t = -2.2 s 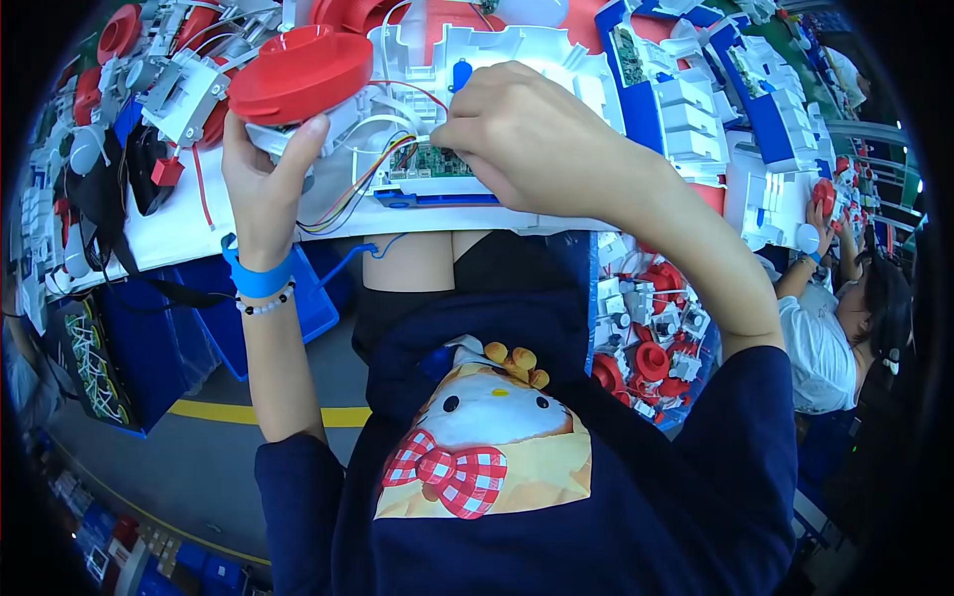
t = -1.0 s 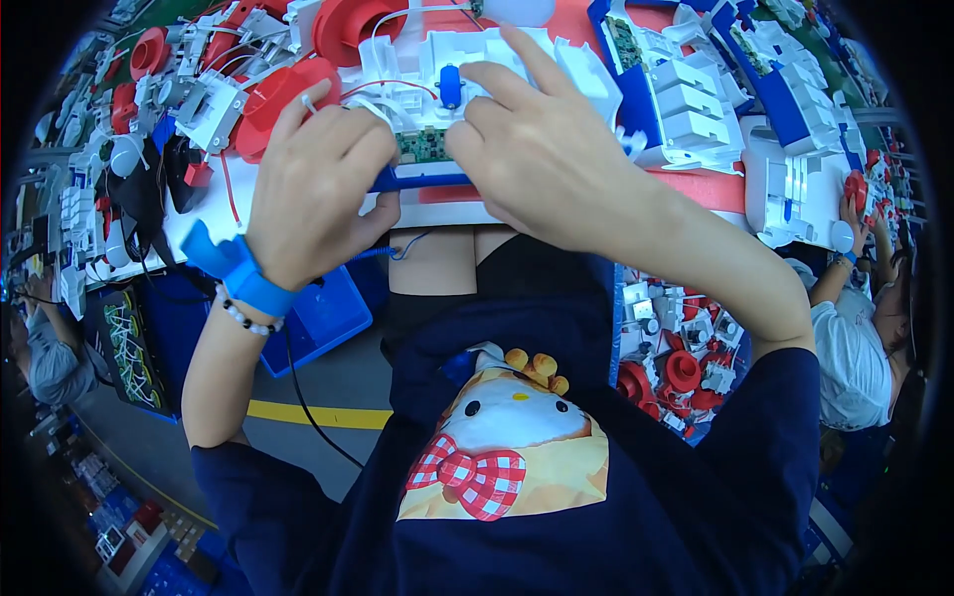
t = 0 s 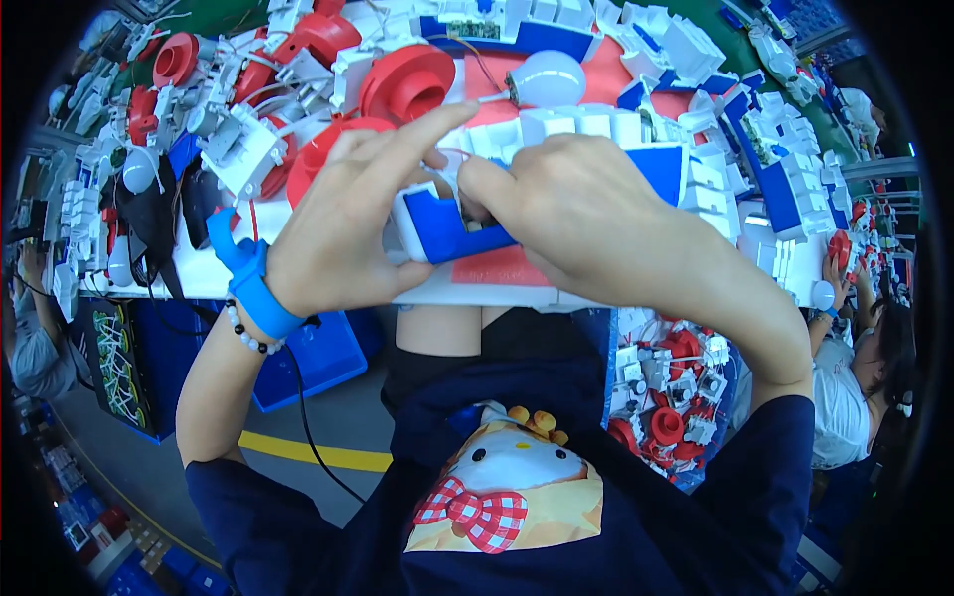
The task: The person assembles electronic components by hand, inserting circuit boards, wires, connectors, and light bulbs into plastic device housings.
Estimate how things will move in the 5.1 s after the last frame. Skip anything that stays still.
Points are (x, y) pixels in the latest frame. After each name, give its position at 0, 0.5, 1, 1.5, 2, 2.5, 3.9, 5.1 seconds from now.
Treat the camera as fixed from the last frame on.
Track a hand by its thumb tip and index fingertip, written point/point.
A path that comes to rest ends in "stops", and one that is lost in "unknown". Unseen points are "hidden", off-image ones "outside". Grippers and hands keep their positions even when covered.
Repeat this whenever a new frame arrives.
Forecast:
white and blue housing with circuit board: (537, 186) (535, 206) (525, 207) (537, 200) (538, 200) (535, 206) (526, 180) (530, 178)
left hand: (414, 247)/(474, 112) (397, 295)/(458, 138) (388, 285)/(460, 145) (393, 277)/(476, 131) (395, 284)/(478, 148) (400, 285)/(464, 141) (345, 227)/(369, 202) (329, 261)/(328, 250)
right hand: (515, 218)/(487, 199) (506, 263)/(467, 197) (504, 261)/(464, 199) (512, 268)/(477, 195) (521, 259)/(483, 200) (515, 263)/(479, 199) (512, 235)/(509, 215) (493, 210)/(498, 197)

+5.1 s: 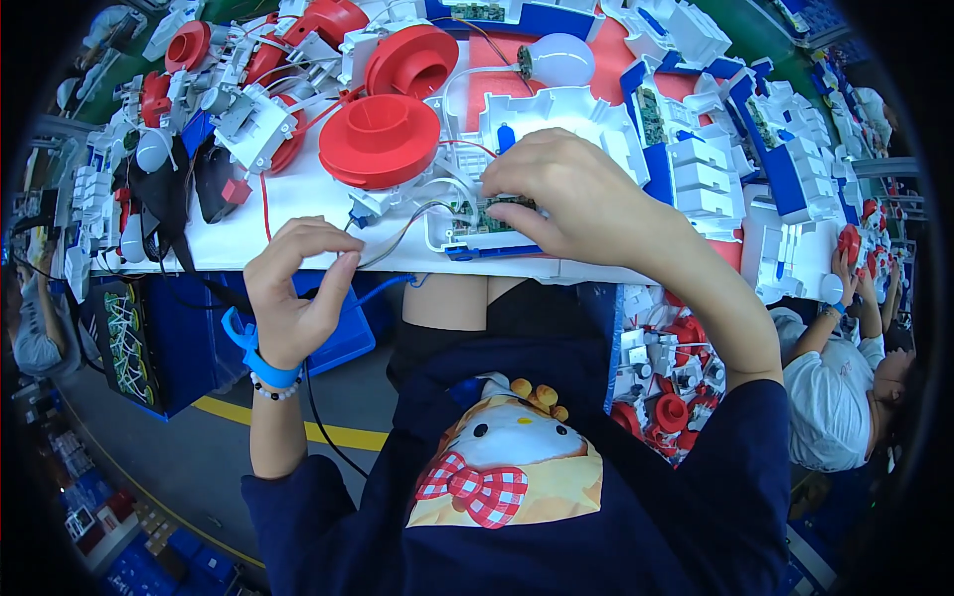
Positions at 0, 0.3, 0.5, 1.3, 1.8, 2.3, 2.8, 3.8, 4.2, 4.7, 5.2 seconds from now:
red disc assembly with white gearbox and wires: (379, 143) (379, 143) (380, 144) (390, 160) (386, 148) (409, 181) (398, 183) (394, 169) (392, 163) (383, 150) (397, 147)
white and blue housing with circuit board: (540, 179) (539, 176) (538, 178) (554, 205) stops
left hand: (350, 253)/(350, 243) (326, 156)/(312, 152) (367, 140)/(345, 144) (343, 174)/(337, 85) (339, 173)/(344, 44) (359, 218)/(364, 83) (337, 219)/(352, 72) unknown
right hand: (505, 209)/(511, 197) (498, 196)/(493, 178) (487, 204)/(482, 188) (499, 136)/(489, 147) (466, 64)/(459, 89) (460, 166)/(422, 155) (452, 174)/(426, 170) (468, 166)/(467, 162) (489, 188)/(479, 169) (503, 179)/(478, 157) (516, 168)/(503, 157)

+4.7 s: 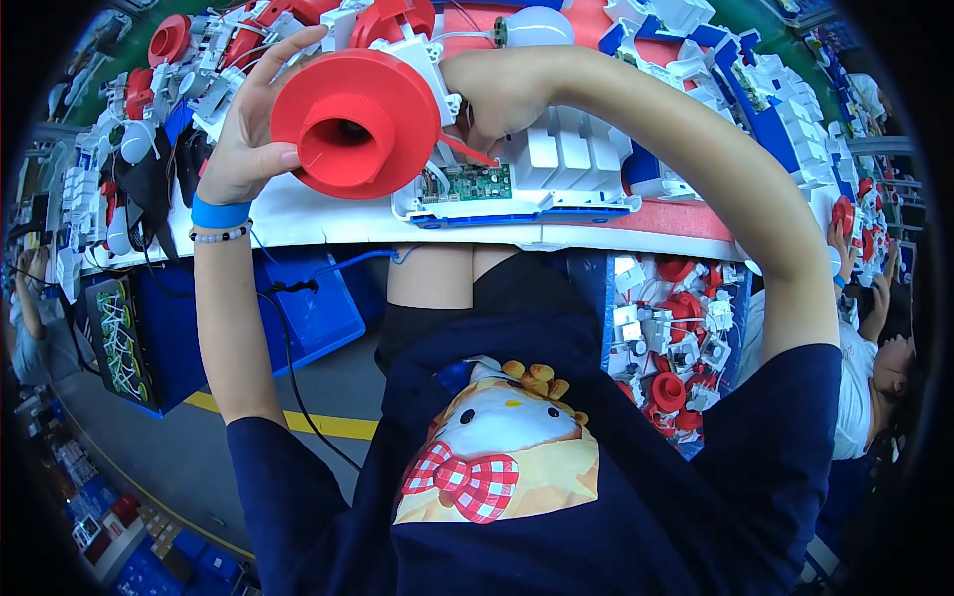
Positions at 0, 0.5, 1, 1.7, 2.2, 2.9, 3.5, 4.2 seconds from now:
red disc assembly with white gearbox and wires: (359, 122) (361, 117) (287, 98) (317, 214) (329, 239) (349, 277) (394, 185) (388, 180)
left hand: (298, 158)/(318, 35) (302, 154)/(319, 26) (221, 136)/(255, 25) (282, 249)/(292, 148) unknown
right hand: (484, 153)/(458, 132) (496, 141)/(483, 131) (440, 101)/(434, 95) outside outside outside unknown

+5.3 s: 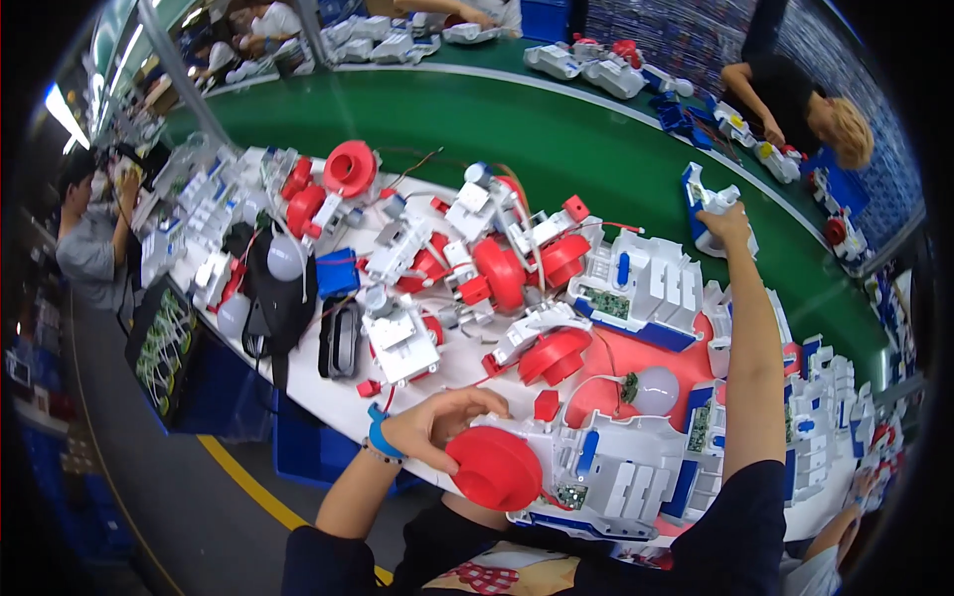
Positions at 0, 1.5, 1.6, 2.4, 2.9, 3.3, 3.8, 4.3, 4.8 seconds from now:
red disc assembly with white gearbox and wires: (496, 465) (442, 389) (443, 391) (438, 388) (477, 401) (480, 401) (483, 393) stops
white and blue housing with circuit board: (718, 213) (751, 427) (747, 425) (748, 458) stops
left hand: (457, 476)/(505, 413) (410, 404)/(447, 328) (412, 405)/(448, 330) (406, 399)/(441, 326) (431, 400)/(480, 334) (430, 399)/(479, 330) (432, 390)/(478, 321) stops
right hand: (698, 214)/(737, 206) (720, 471)/(779, 433) (718, 470)/(776, 432) (746, 478)/(785, 470) (590, 466)/(597, 459) (564, 455)/(557, 445) (580, 438)/(574, 430) (583, 442)/(580, 433) (576, 437)/(578, 425)

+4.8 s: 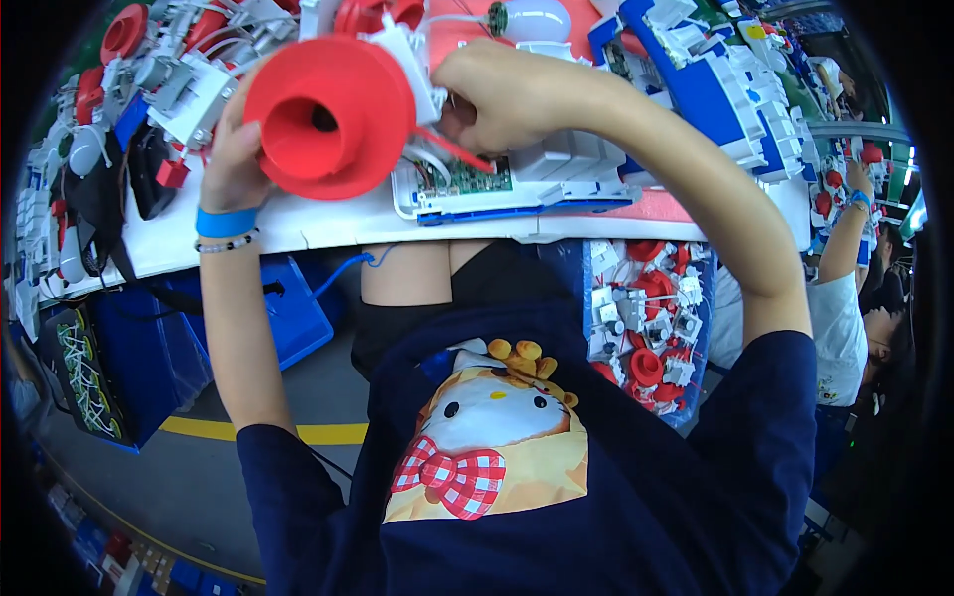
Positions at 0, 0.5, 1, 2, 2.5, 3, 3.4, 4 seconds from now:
red disc assembly with white gearbox and wires: (332, 116) (390, 115) (396, 114) (337, 111) (348, 110) (359, 109) (361, 111) (350, 120)
left hand: (248, 131)/(292, 52) (252, 118)/(280, 25) (251, 119)/(277, 37) (225, 124)/(276, 58) unknown
right hand: (470, 130)/(466, 115) (467, 140)/(415, 89) (486, 145)/(449, 104) (474, 131)/(457, 118) (501, 136)/(497, 131) (501, 144)/(498, 141) (498, 139)/(494, 132) (484, 141)/(472, 136)

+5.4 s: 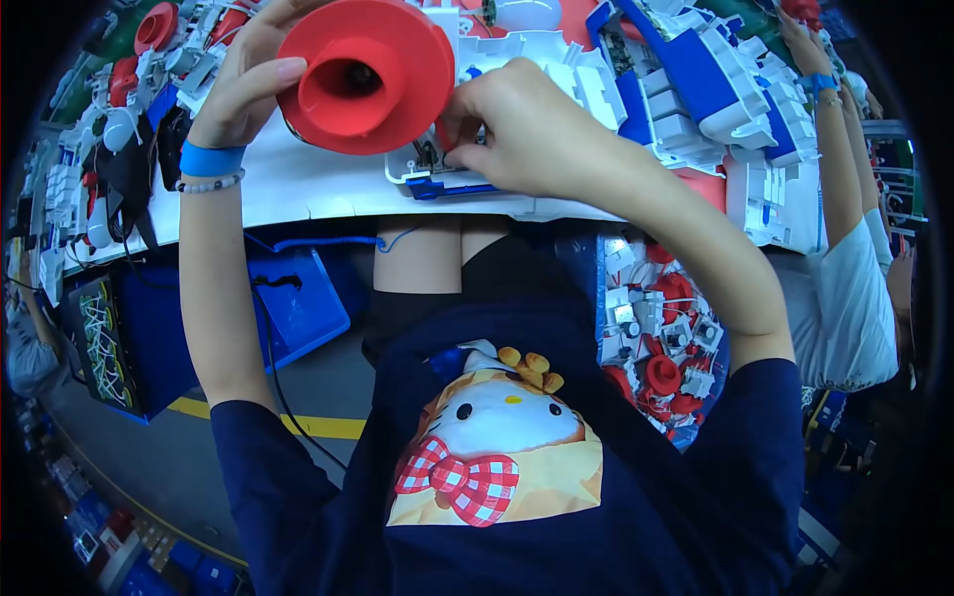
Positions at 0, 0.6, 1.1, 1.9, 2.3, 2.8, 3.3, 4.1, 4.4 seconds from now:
left hand: (287, 63)/outside (307, 50)/outside (265, 59)/(295, 1) (271, 72)/(301, 8) (267, 73)/(298, 10) (265, 77)/(297, 13) (263, 77)/(293, 15) (253, 79)/(286, 17) (244, 79)/(278, 18)
right hand: (460, 148)/(455, 135) (477, 145)/(475, 134) (471, 138)/(458, 119) (474, 154)/(455, 132) (469, 146)/(459, 140) (481, 153)/(459, 137) (480, 143)/(485, 131) (477, 141)/(454, 126) (474, 137)/(453, 125)

